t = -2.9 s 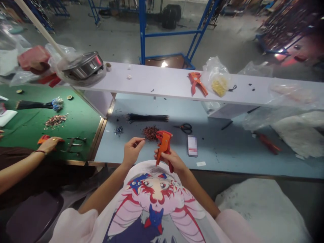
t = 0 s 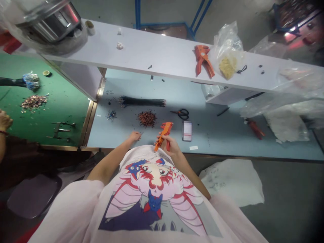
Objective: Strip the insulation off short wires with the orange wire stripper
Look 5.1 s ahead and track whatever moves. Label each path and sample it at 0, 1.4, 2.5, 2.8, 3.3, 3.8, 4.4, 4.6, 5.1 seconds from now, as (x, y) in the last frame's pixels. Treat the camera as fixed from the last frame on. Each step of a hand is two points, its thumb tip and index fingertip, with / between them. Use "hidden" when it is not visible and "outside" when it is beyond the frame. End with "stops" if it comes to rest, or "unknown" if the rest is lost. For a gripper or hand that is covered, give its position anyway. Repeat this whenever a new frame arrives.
orange wire stripper: (165, 133) (160, 129) (159, 133) (159, 134) (159, 134) (159, 134) (158, 128) (161, 120) (161, 116)
short black wire: (141, 134) (142, 124) (144, 126) (144, 127) (143, 127) (142, 127) (135, 127) (139, 129) (131, 136)
left hand: (142, 132)/(142, 133) (140, 126)/(142, 126) (142, 128)/(144, 128) (141, 129)/(143, 129) (142, 129)/(143, 130) (142, 129)/(142, 132) (137, 128)/(138, 129) (138, 130)/(139, 131) (131, 138)/(133, 138)
right hand: (162, 137)/(161, 135) (158, 143)/(156, 135) (156, 143)/(157, 145) (155, 145)/(158, 148) (158, 146)/(154, 145) (156, 147)/(155, 147) (156, 140)/(153, 136) (153, 132)/(154, 128) (155, 126)/(154, 125)

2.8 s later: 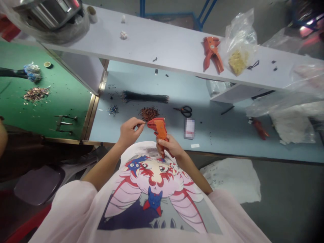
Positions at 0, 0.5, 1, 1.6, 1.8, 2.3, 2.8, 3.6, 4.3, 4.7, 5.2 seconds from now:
orange wire stripper: (161, 130) (161, 130) (162, 130) (161, 125) (164, 116) (164, 112) (155, 115) (143, 123) (119, 115) (120, 116) (119, 121)
short black wire: (146, 123) (146, 123) (144, 123) (137, 122) (141, 124) (133, 132) (116, 135) (98, 121) (105, 108) (109, 108) (107, 113)
left hand: (143, 124)/(145, 125) (144, 125)/(145, 126) (144, 125)/(144, 127) (139, 123)/(140, 125) (140, 126)/(141, 126) (132, 134)/(135, 134) (119, 137)/(119, 137) (100, 124)/(102, 123) (101, 111)/(104, 110) (106, 111)/(108, 111) (104, 115)/(106, 113)
right hand: (157, 141)/(160, 144) (161, 142)/(156, 141) (159, 143)/(157, 143) (158, 136)/(155, 133) (156, 128)/(156, 124) (157, 122)/(157, 121) (156, 123)/(155, 119) (142, 134)/(142, 127) (118, 127)/(116, 123) (117, 127)/(116, 125) (117, 132)/(115, 130)

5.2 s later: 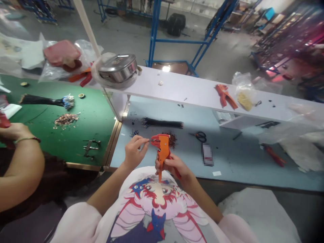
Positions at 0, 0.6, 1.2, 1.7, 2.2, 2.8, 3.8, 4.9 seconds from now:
orange wire stripper: (164, 149) (158, 149) (158, 148) (159, 148) (164, 146) (163, 152) (164, 153) (155, 158)
short black wire: (150, 141) (146, 143) (147, 142) (143, 141) (145, 140) (146, 142) (148, 144) (147, 149)
left hand: (148, 143)/(149, 141) (143, 145)/(146, 144) (144, 145)/(147, 144) (141, 144)/(145, 142) (141, 143)/(145, 140) (144, 146)/(145, 145) (146, 147)/(147, 146) (144, 152)/(145, 152)
right hand: (165, 161)/(158, 158) (159, 160)/(154, 158) (159, 159)/(155, 158) (156, 158)/(152, 149) (160, 153)/(156, 146) (161, 160)/(155, 156) (161, 162)/(158, 163) (157, 163)/(158, 158)

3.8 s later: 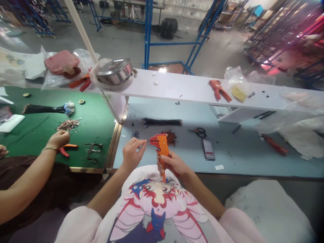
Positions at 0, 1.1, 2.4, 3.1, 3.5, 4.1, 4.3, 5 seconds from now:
orange wire stripper: (164, 148) (157, 157) (155, 154) (155, 154) (155, 154) (155, 154) (157, 156) (159, 151)
short black wire: (148, 141) (148, 147) (130, 152) (140, 152) (149, 150) (148, 157) (141, 147) (143, 144)
left hand: (145, 144)/(147, 142) (144, 149)/(145, 149) (129, 154)/(129, 156) (139, 154)/(139, 155) (148, 151)/(148, 152) (148, 159)/(145, 162) (141, 152)/(140, 154) (141, 150)/(141, 149)
right hand: (160, 156)/(159, 159) (159, 161)/(159, 157) (168, 146)/(168, 147) (162, 151)/(158, 149) (153, 149)/(152, 148) (156, 148)/(155, 153) (159, 158)/(160, 152) (163, 160)/(157, 156)

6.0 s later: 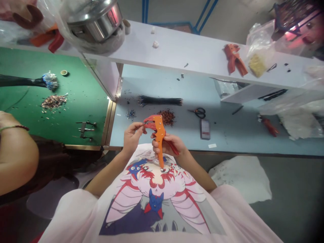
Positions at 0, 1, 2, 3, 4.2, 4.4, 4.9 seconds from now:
orange wire stripper: (159, 132) (161, 131) (161, 129) (169, 122) (176, 116) (175, 123) (155, 137)
short black wire: (145, 124) (145, 123) (153, 132) (160, 129) (158, 122) (149, 123) (146, 126)
left hand: (144, 127)/(144, 126) (141, 127)/(141, 125) (150, 135)/(154, 132) (155, 133)/(159, 132) (157, 124)/(157, 123) (150, 125)/(150, 125) (147, 129)/(144, 129)
right hand: (164, 138)/(155, 136) (167, 142)/(156, 137) (168, 143)/(157, 137) (167, 137)/(161, 136) (170, 121)/(167, 126) (167, 128)/(168, 128) (159, 142)/(157, 137)

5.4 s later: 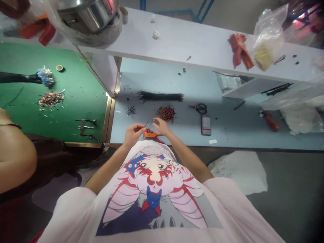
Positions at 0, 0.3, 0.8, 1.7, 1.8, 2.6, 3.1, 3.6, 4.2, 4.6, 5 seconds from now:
orange wire stripper: (151, 135) (151, 135) (151, 135) (151, 134) (151, 135) (163, 124) (163, 126) (163, 128) (164, 128) (167, 126) (167, 122)
short black wire: (146, 125) (150, 128) (152, 130) (138, 120) (138, 120) (144, 121) (143, 122) (144, 124) (150, 122) (155, 119) (156, 117)
left hand: (147, 128)/(145, 127) (151, 131)/(150, 131) (150, 133)/(151, 133) (138, 129)/(138, 127) (139, 129)/(139, 126) (139, 126)/(141, 124) (137, 127)/(140, 123) (138, 128)/(142, 125) (146, 125)/(148, 123) (152, 121)/(155, 122) (151, 121)/(156, 120)
right hand: (153, 125)/(152, 121) (152, 127)/(151, 128) (154, 128)/(153, 130) (155, 140)/(155, 133) (156, 140)/(156, 133) (165, 131)/(159, 131) (164, 139)/(158, 135) (164, 140)/(160, 138) (162, 138)/(163, 139) (166, 133)/(166, 135) (165, 131)/(164, 132)

